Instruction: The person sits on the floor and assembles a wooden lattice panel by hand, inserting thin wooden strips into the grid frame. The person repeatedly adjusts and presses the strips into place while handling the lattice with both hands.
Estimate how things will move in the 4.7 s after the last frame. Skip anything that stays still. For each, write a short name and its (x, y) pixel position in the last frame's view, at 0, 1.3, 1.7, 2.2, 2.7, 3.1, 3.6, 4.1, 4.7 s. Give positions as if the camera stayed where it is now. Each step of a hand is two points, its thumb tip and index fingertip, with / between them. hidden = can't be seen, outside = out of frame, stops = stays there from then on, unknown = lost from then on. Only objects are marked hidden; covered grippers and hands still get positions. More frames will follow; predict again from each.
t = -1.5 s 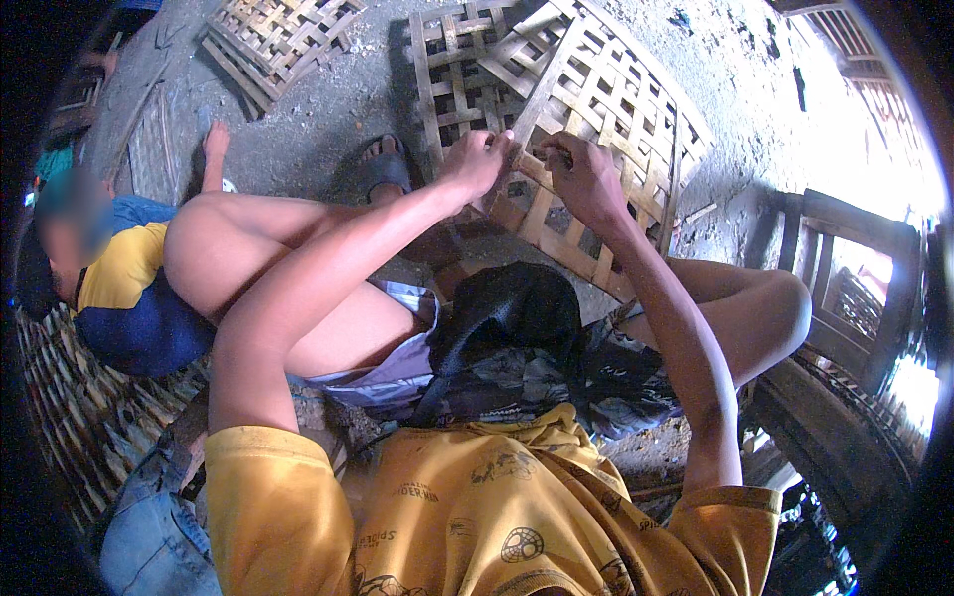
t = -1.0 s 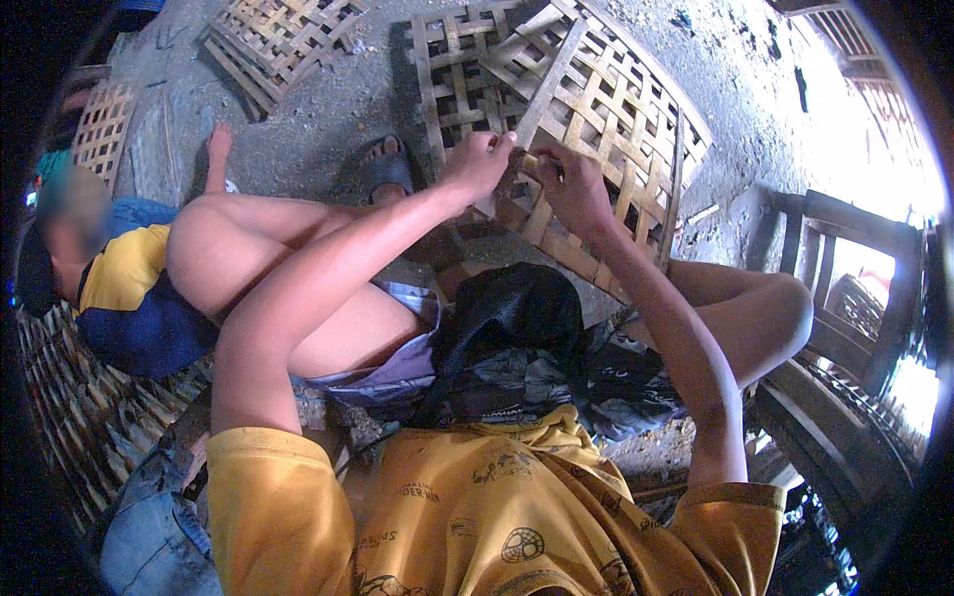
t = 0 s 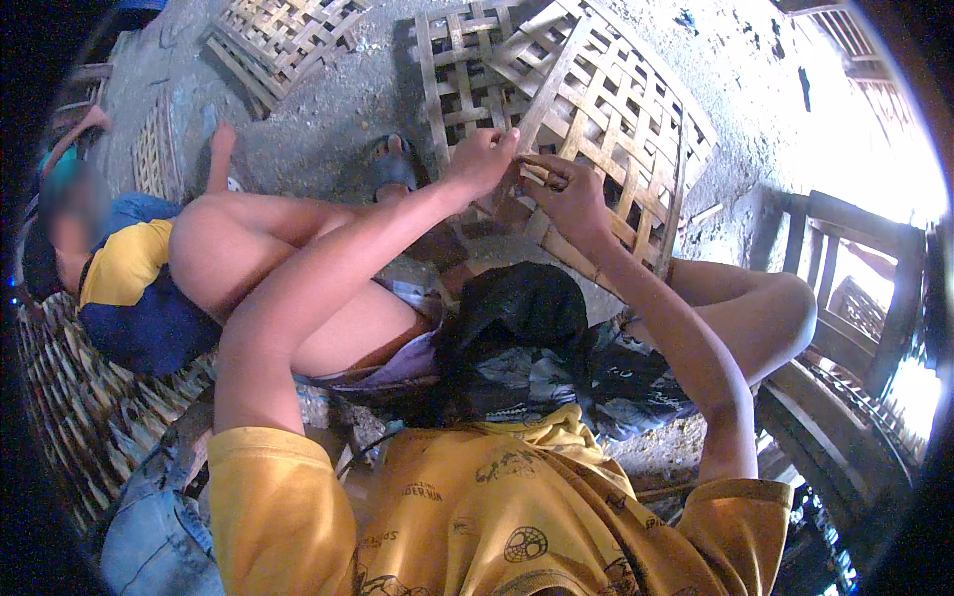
small thin pale stick: (534, 173) (544, 152) (539, 162) (531, 175) (526, 201) (533, 193) (542, 191) (552, 189) (559, 170)
right hand: (526, 183)/(525, 161) (529, 158)/(535, 151) (526, 213)/(531, 201) (533, 190)/(526, 171) (524, 209)/(516, 177) (531, 198)/(520, 174) (537, 201)/(523, 181) (549, 194)/(543, 181) (521, 182)/(517, 192)

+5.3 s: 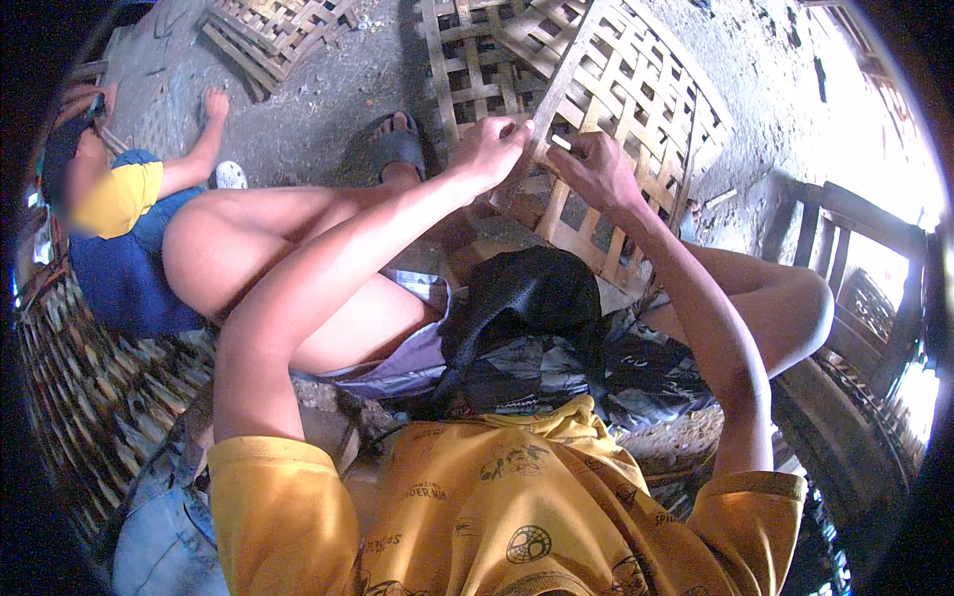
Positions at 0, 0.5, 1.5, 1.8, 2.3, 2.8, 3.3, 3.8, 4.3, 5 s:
small thin pale stick: (560, 143) (554, 181) hidden hidden hidden hidden hidden hidden hidden (534, 157)
right hand: (547, 152)/(563, 163) (547, 183)/(537, 158) (552, 179)/(566, 168) (560, 175)/(568, 167) (567, 159)/(571, 154) (559, 156)/(561, 161) (543, 182)/(544, 179) (551, 168)/(555, 169) (554, 170)/(561, 174) (521, 181)/(522, 186)

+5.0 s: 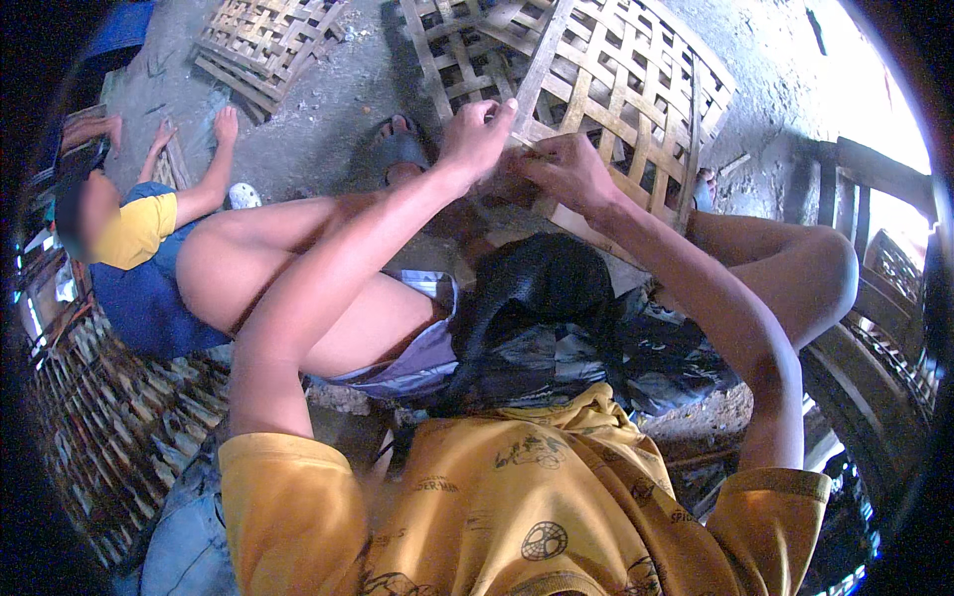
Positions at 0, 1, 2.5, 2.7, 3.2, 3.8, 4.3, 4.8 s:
right hand: (516, 167)/(519, 172) (514, 167)/(518, 175) (546, 176)/(555, 171) (545, 169)/(553, 170) (521, 174)/(527, 174) (524, 181)/(523, 172) (516, 173)/(515, 175) (517, 167)/(517, 177)

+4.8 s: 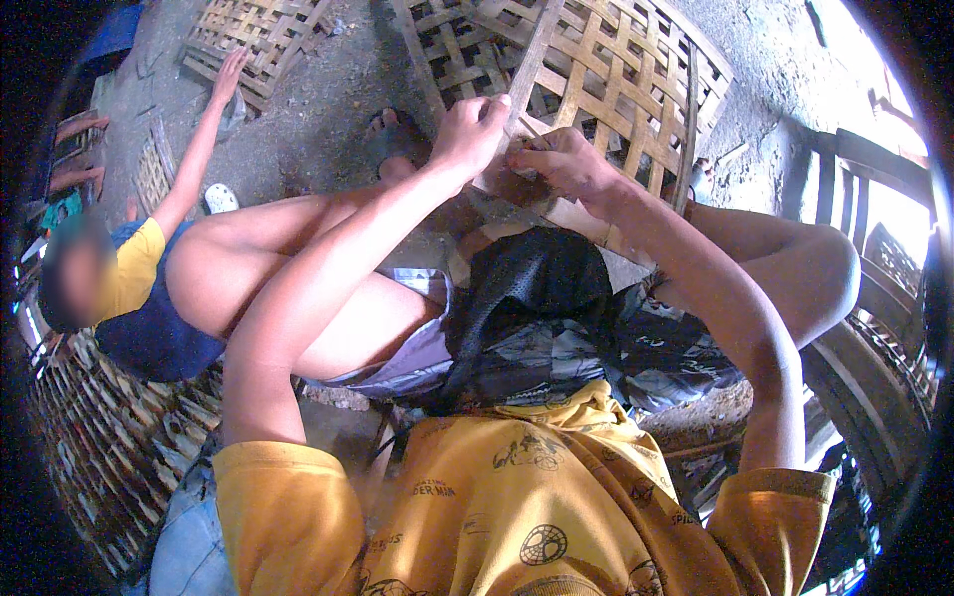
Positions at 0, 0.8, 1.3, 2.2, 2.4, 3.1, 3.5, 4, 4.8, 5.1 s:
woven bamboo lattice panel: (607, 89) (607, 89) (608, 89) (619, 88) (615, 80) (610, 83) (612, 86) (615, 68) (594, 36) (598, 38)
small thin pale stick: hidden (528, 131) (522, 134) (586, 77) (577, 62) (629, 41) (639, 47) (711, 30) (610, 97) (597, 99)
left hand: (506, 98)/(500, 115) (510, 99)/(502, 115) (509, 98)/(500, 120) (527, 129)/(507, 127) (529, 143)/(507, 135) (531, 152)/(512, 137) (531, 146)/(521, 133) (532, 91)/(516, 82) (522, 64)/(508, 40) (521, 64)/(510, 39)
right hand: (510, 159)/(510, 169) (509, 165)/(508, 170) (519, 162)/(529, 160) (571, 91)/(572, 89) (563, 79)/(560, 75) (615, 47)/(607, 60) (624, 51)/(624, 65) (691, 31)/(680, 48) (589, 92)/(601, 97) (587, 111)/(593, 112)

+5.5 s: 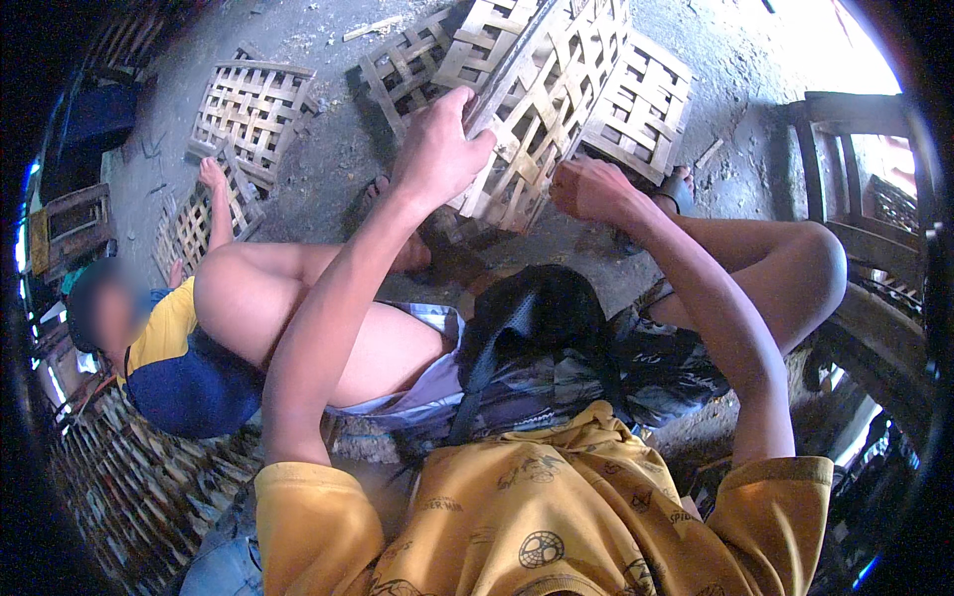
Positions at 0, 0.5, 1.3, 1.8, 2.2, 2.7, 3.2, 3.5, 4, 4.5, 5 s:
woven bamboo lattice panel: (546, 86) (549, 95) (546, 91) (543, 97) (549, 105) (514, 73) (492, 64) (472, 54) (459, 60) (493, 75) (481, 76)
small thin pale stick: (538, 143) (523, 151) (527, 115) (539, 107) hidden hidden hidden hidden hidden hidden hidden
left hand: (488, 128)/(469, 102) (494, 133)/(464, 98) (499, 141)/(470, 99) (498, 140)/(462, 102) (488, 129)/(480, 120) (380, 65)/(388, 73) (325, 41)/(343, 51) (264, 31)/(320, 30) (341, 11)/(335, 4) (379, 25)/outside (384, 9)/outside
right hand: (551, 188)/(564, 190) (508, 163)/(516, 151) (513, 133)/(511, 113) (519, 127)/(524, 124) (579, 181)/(590, 162) (614, 101)/(647, 127) (611, 106)/(630, 143) (623, 105)/(609, 108) (557, 144)/(558, 173) (515, 156)/(552, 177) (508, 183)/(535, 180)

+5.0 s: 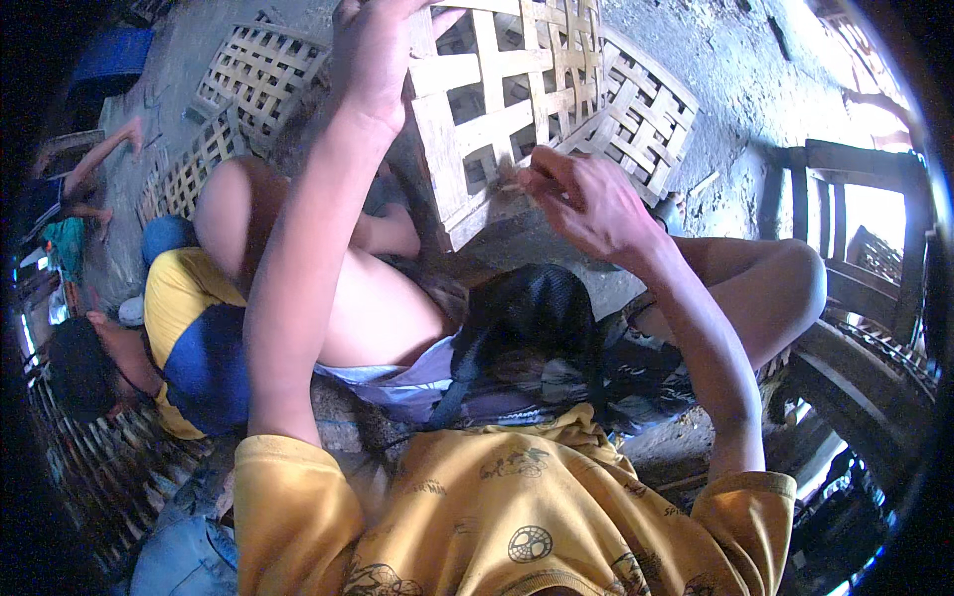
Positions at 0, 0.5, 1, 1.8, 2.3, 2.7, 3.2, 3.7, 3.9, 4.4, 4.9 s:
woven bamboo lattice panel: (519, 72) (517, 73) (520, 76) (525, 78) (533, 74) (540, 59) (539, 66) (532, 76) stops
small thin pale stick: hidden (510, 184) (488, 203) (523, 185) (487, 141) (500, 148) (499, 138) hidden hidden hidden hidden
right hand: (523, 179)/(547, 181) (520, 179)/(544, 179) (497, 198)/(510, 201) (502, 169)/(491, 129) (472, 163)/(474, 131) (492, 148)/(469, 127) (498, 150)/(503, 123) (519, 183)/(515, 177) (520, 194)/(512, 184) (533, 178)/(526, 166) (516, 183)/(514, 178)

